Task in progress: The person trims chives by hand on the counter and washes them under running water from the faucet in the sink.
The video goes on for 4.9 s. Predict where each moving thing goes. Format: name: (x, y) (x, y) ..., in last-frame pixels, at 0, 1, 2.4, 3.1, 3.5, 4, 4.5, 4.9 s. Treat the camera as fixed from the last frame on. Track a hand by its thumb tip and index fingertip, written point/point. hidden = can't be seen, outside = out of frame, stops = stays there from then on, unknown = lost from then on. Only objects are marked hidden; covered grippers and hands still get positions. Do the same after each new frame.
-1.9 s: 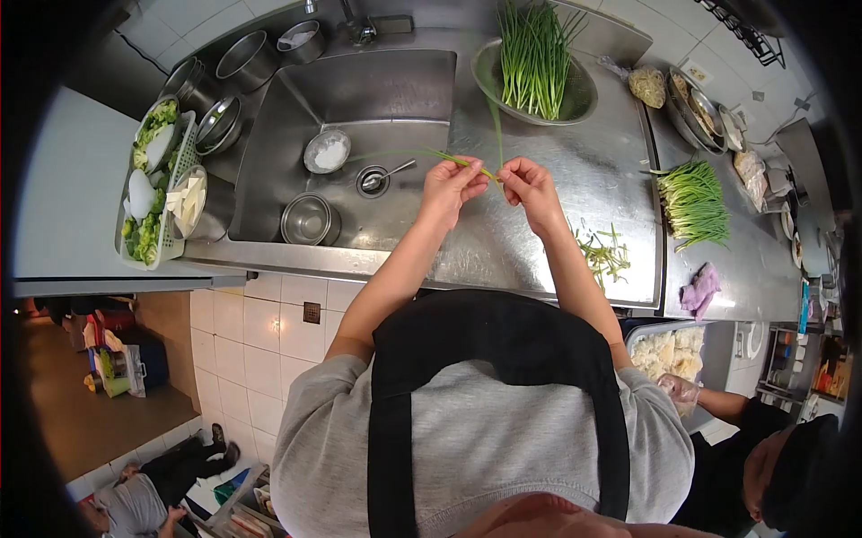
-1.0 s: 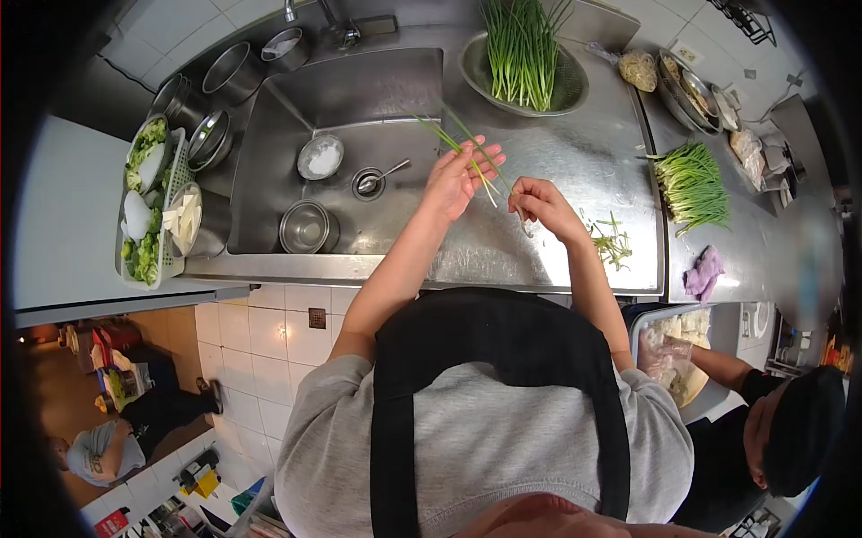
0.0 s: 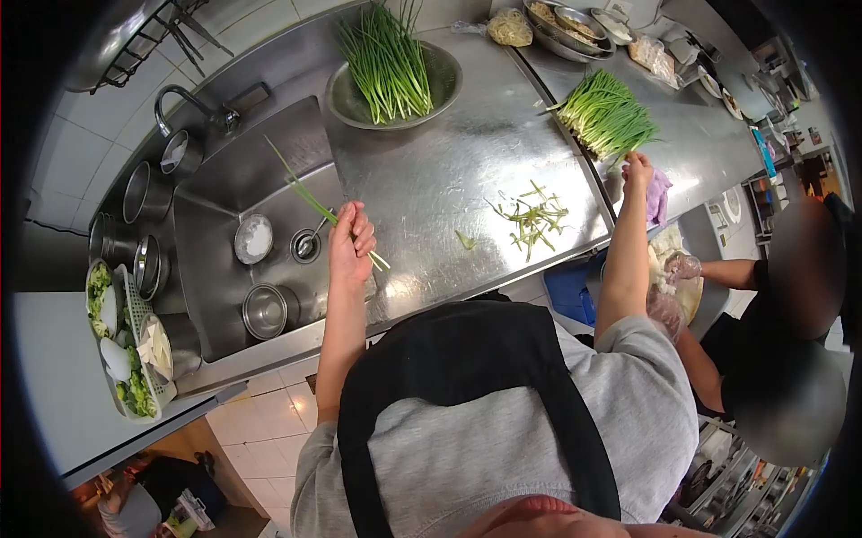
small bunch of green chives: (331, 218) (349, 179) (383, 175) (362, 183) (345, 177) (367, 174) (360, 173) (367, 174)
left hand: (352, 206)/(359, 206) (385, 171)/(384, 171) (419, 182)/(417, 181) (386, 178)/(384, 178) (365, 177)/(366, 175) (403, 178)/(402, 175) (400, 171)/(395, 173) (408, 172)/(402, 181)
right hand: (624, 150)/(624, 154) (416, 203)/(422, 200) (441, 195)/(440, 197) (440, 177)/(443, 181) (455, 188)/(459, 194) (454, 184)/(452, 189) (466, 184)/(468, 182) (435, 194)/(434, 187)

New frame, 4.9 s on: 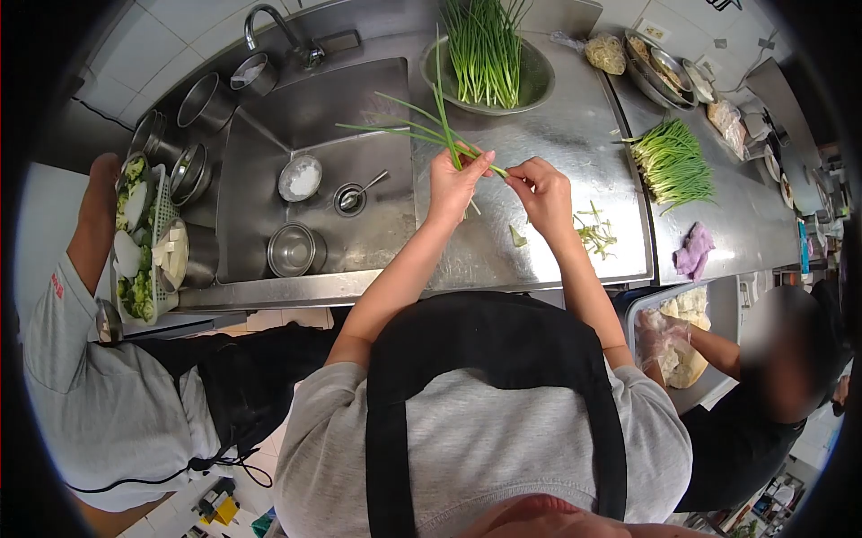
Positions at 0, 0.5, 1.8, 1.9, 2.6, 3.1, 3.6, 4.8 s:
small bunch of green chives: (451, 143) (456, 140) (443, 137) (428, 133) (445, 137) (427, 140) (444, 147) (432, 139)
left hand: (492, 153)/(483, 159) (495, 156)/(488, 153) (476, 145)/(467, 144) (459, 143)/(452, 142) (459, 131)/(469, 131) (465, 145)/(480, 146) (472, 154)/(489, 155) (474, 149)/(471, 150)
right hand: (510, 182)/(511, 175) (508, 180)/(506, 180) (542, 199)/(546, 199) (552, 202)/(556, 203) (553, 185)/(535, 178) (553, 180)/(541, 179) (675, 206)/(681, 212) (493, 166)/(492, 169)

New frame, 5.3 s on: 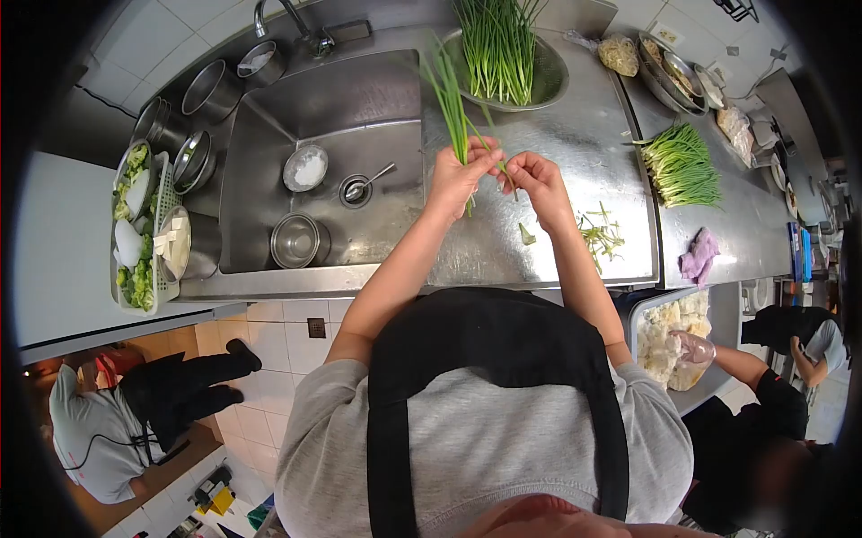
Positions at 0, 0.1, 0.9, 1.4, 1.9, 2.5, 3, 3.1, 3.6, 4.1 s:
small bunch of green chives: (458, 134) (458, 134) (450, 133) (445, 134) (430, 132) (388, 129) (485, 140) (483, 138) (463, 130) (461, 138)
left hand: (498, 150)/(496, 151) (498, 152)/(496, 150) (496, 152)/(488, 149) (493, 149)/(482, 148) (480, 145)/(472, 146) (417, 128)/(416, 124) (514, 152)/(513, 143) (513, 149)/(511, 144) (497, 139)/(494, 137) (497, 147)/(494, 142)
right hand: (510, 164)/(507, 170) (504, 170)/(501, 176) (503, 176)/(506, 169) (513, 168)/(513, 175) (513, 187)/(508, 193) (609, 186)/(603, 187) (535, 176)/(527, 177) (529, 179)/(520, 182) (526, 169)/(517, 173) (551, 183)/(545, 178)

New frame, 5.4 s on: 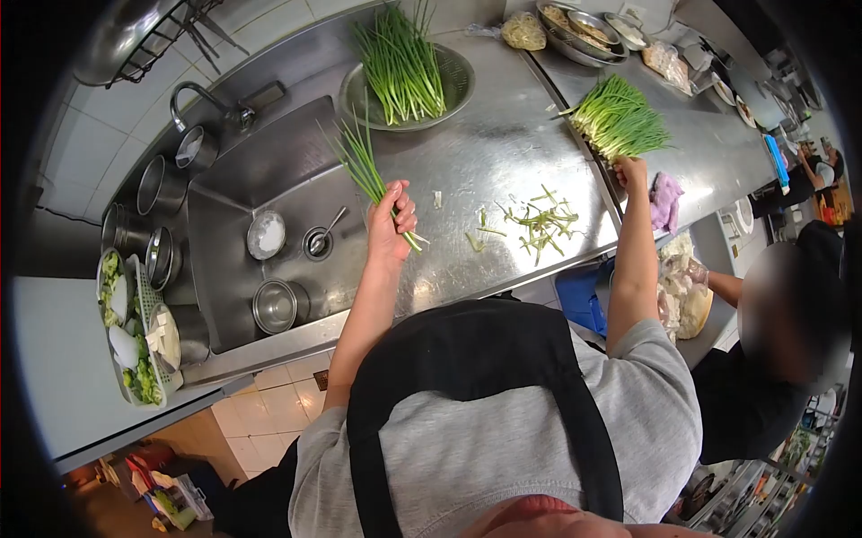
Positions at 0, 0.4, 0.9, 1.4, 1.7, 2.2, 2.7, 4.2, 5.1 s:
small bunch of green chives: (374, 186) (390, 170) (366, 175) (369, 171) (356, 173) (381, 172) (346, 181) (367, 166) (365, 174)
left hand: (397, 185)/(402, 184) (424, 173)/(428, 171) (404, 176)/(400, 174) (404, 175)/(400, 180) (391, 171)/(388, 178) (418, 179)/(418, 172) (370, 179)/(372, 173) (403, 168)/(402, 169) (395, 178)/(394, 178)
right hand: (616, 153)/(616, 161) (559, 142)/(554, 144) (443, 185)/(441, 191) (442, 206)/(442, 207) (507, 221)/(512, 204) (433, 200)/(436, 209) (483, 193)/(484, 191) (454, 206)/(453, 212) (602, 119)/(607, 126)

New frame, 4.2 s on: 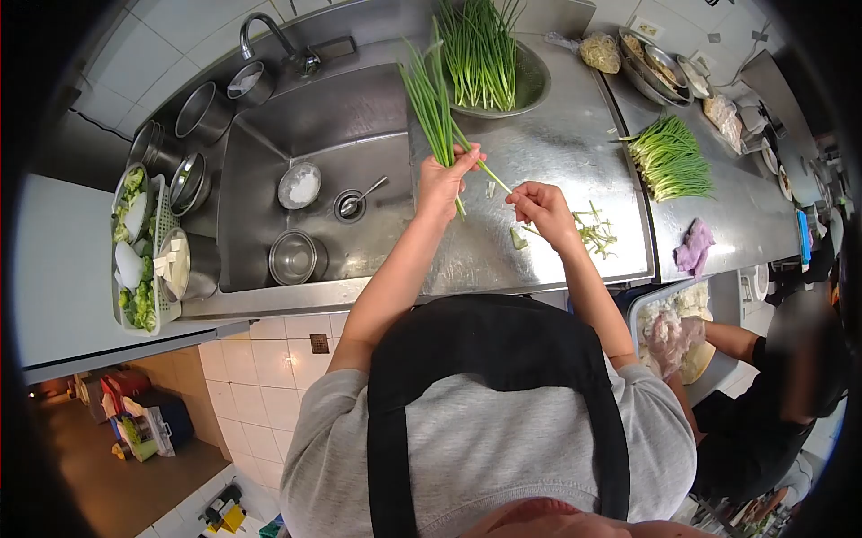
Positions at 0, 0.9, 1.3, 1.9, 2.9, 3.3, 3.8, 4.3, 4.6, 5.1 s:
small bunch of green chives: (440, 137) (437, 145) (434, 148) (478, 140) (423, 140) (425, 141) (441, 144) (450, 146) (470, 141) (466, 149)
left hand: (475, 149)/(473, 150) (465, 156)/(463, 156) (464, 159)/(461, 160) (512, 160)/(508, 156) (437, 135)/(444, 141) (448, 141)/(455, 138) (470, 149)/(474, 147) (480, 155)/(482, 151) (503, 158)/(499, 151) (497, 167)/(494, 163)
right hand: (514, 198)/(511, 204) (658, 155)/(660, 162) (660, 163)/(659, 166) (520, 211)/(524, 211) (567, 241)/(558, 221) (648, 155)/(654, 160) (652, 157)/(654, 167) (624, 166)/(624, 169) (518, 203)/(521, 202) (495, 182)/(493, 190)

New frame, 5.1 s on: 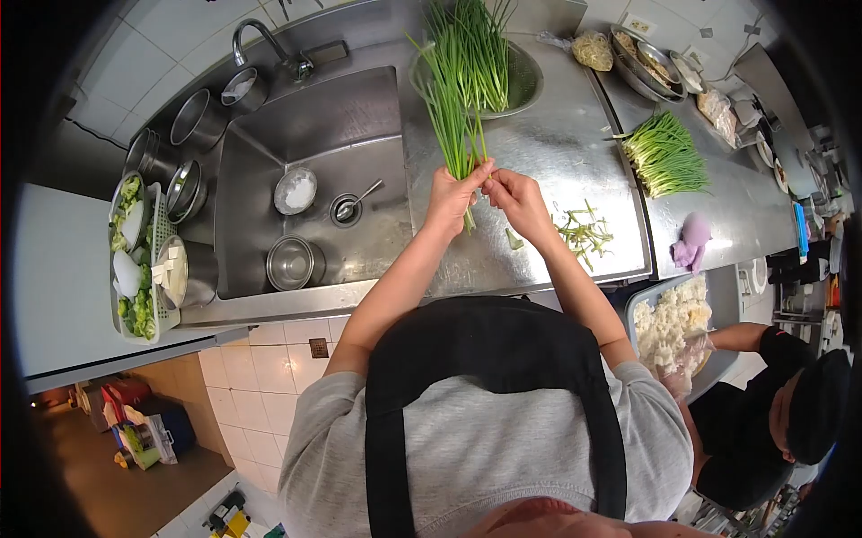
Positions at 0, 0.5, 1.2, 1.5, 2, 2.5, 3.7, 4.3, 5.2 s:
small bunch of green chives: (459, 151) (381, 145) (224, 153) (236, 126) (249, 97) (237, 111) (234, 108) (244, 113) (251, 103)
metal faucet handle: (303, 67) (303, 67) (303, 67) (298, 66) (292, 62) (275, 68) stops
left hand: (491, 168)/(488, 164) (391, 137)/(402, 135) (239, 142)/(245, 134) (255, 115)/(259, 109) (267, 87)/(270, 84) (247, 97)/(252, 94) (250, 93)/(256, 92) (262, 97)/(270, 92) (277, 100)/(283, 96)
right hand: (489, 183)/(488, 191) (510, 198)/(501, 187) (311, 80)/(320, 68) (301, 64)/(307, 52) (302, 64)/(302, 56) (263, 99)/(274, 103) (264, 89)/(266, 97) (286, 84)/(290, 96) (266, 101)/(273, 97)

